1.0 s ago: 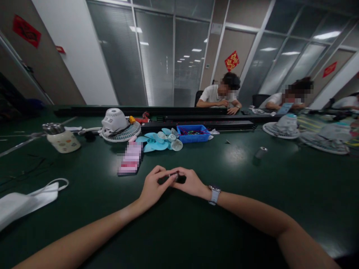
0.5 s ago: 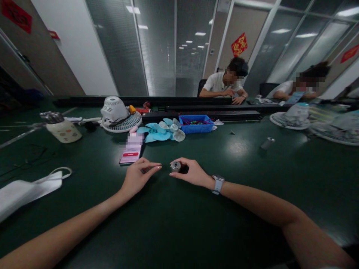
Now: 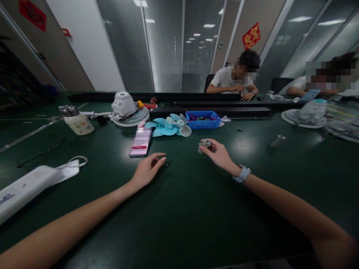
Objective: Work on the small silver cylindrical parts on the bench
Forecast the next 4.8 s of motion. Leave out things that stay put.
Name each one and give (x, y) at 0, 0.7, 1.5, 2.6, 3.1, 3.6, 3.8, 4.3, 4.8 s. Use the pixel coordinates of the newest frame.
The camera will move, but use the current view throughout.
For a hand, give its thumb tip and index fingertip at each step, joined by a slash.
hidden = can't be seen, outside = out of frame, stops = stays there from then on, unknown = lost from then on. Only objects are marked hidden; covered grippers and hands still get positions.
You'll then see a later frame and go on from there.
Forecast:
silver metal cylinder: (205, 144) (224, 143) (224, 143) (219, 146) (180, 179) (179, 178) (190, 165) (227, 143) (227, 146)
tiny dark metal insert: (168, 164) (168, 164) (226, 135) hidden hidden (167, 170) stops
left hand: (165, 159)/(165, 155) (158, 156)/(161, 156) (161, 158)/(164, 159) (164, 161)/(166, 159) (178, 177)/(181, 171) (165, 170)/(166, 166) (166, 171)/(167, 167) (155, 163)/(159, 165) (157, 167)/(156, 175)
right hand: (201, 149)/(201, 142) (177, 170)/(174, 157) (228, 135)/(226, 134) (214, 149)/(216, 144) (176, 189)/(174, 176) (175, 191)/(174, 176) (188, 168)/(187, 160) (223, 145)/(229, 140) (166, 176)/(166, 166)

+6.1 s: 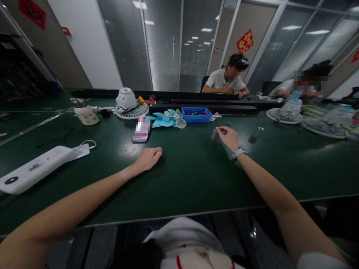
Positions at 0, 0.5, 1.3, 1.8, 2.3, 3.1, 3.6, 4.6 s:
silver metal cylinder: (215, 134) (201, 137) (173, 149) (201, 135) (209, 134) (220, 132) stops
tiny dark metal insert: hidden hidden (166, 142) (165, 150) (165, 149) (162, 148) (177, 144) (220, 125)
left hand: (161, 152)/(159, 159) (162, 150)/(165, 150) (165, 144)/(166, 142) (164, 151)/(164, 147) (164, 150)/(164, 146) (158, 145)/(161, 146) stops
right hand: (216, 130)/(216, 129) (197, 141)/(199, 135) (170, 156)/(170, 147) (196, 138)/(198, 133) unknown

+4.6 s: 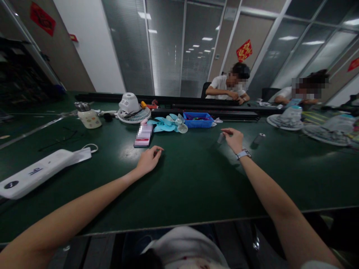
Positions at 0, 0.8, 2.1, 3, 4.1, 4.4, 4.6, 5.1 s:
silver metal cylinder: (221, 137) (221, 137) (216, 136) (181, 146) (218, 135) (215, 136) stops
tiny dark metal insert: (222, 131) hidden hidden hidden (171, 149) (171, 149) (171, 149) (175, 147)
left hand: (161, 151)/(163, 151) (168, 149)/(168, 150) (172, 149)/(173, 146) (180, 141)/(180, 144) (166, 146)/(168, 146) (165, 144)/(167, 144) (163, 143)/(165, 146) (163, 145)/(164, 149)
right hand: (225, 133)/(222, 130) (218, 137)/(223, 130) (211, 138)/(214, 135) (178, 151)/(180, 146) (213, 135)/(218, 134) (211, 135)/(221, 128) (189, 143)/(189, 135) (177, 146)/(176, 146)

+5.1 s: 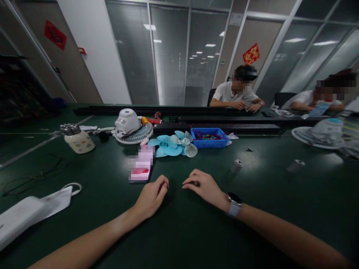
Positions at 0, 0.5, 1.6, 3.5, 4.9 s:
silver metal cylinder: (237, 166) (237, 166) (238, 167) (258, 161) (256, 165)
tiny dark metal insert: (183, 186) (236, 161) hidden (178, 195) (258, 158)
left hand: (167, 185)/(168, 189) (167, 182)/(168, 186) (170, 184)/(172, 184) (172, 185)/(175, 183) (171, 185)/(172, 180)
right hand: (187, 186)/(185, 184) (239, 162)/(237, 160) (233, 168)/(234, 163) (253, 157)/(265, 154) (260, 160)/(258, 158)

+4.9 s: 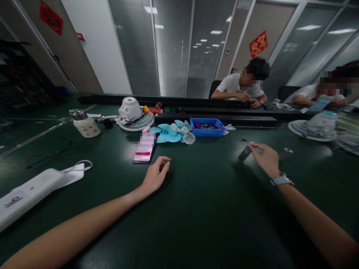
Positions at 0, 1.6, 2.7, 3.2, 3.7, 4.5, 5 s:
silver metal cylinder: (246, 152) (246, 152) (192, 179) (191, 179) (191, 179) (255, 151) (252, 154)
tiny dark metal insert: (249, 145) (252, 143) hidden (184, 166) (180, 180) (176, 182) (176, 182)
left hand: (169, 163)/(170, 161) (170, 164)/(171, 161) (186, 179)/(190, 173) (180, 171)/(183, 165) (177, 183)/(179, 176) (165, 174)/(161, 183) (161, 173)/(157, 182)
right hand: (251, 147)/(250, 145) (253, 144)/(252, 141) (189, 188)/(186, 176) (189, 188)/(186, 176) (188, 190)/(186, 177) (250, 150)/(259, 148) (180, 184)/(178, 171)

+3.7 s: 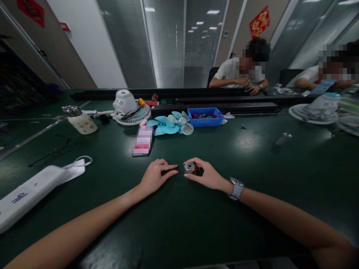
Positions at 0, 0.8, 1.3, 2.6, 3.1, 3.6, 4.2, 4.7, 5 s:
silver metal cylinder: (189, 167) (254, 138) (250, 141) (250, 141) (250, 141) (250, 141) (253, 138) (214, 149) (188, 171)
tiny dark metal insert: (178, 169) (175, 171) (175, 171) (255, 133) (255, 133) (256, 131) hidden hidden hidden
left hand: (176, 172)/(178, 166) (163, 164)/(160, 173) (159, 164)/(156, 172) (162, 165)/(158, 173) (162, 165)/(158, 173) (162, 165)/(158, 173) (163, 165)/(160, 174) (174, 169)/(177, 162) (182, 175)/(185, 167)
right hand: (186, 178)/(184, 166) (248, 137)/(257, 134) (179, 172)/(177, 161) (257, 135)/(258, 133) (257, 133)/(259, 132) (259, 132)/(260, 130) (250, 136)/(255, 131) (213, 152)/(216, 138) (187, 180)/(183, 164)

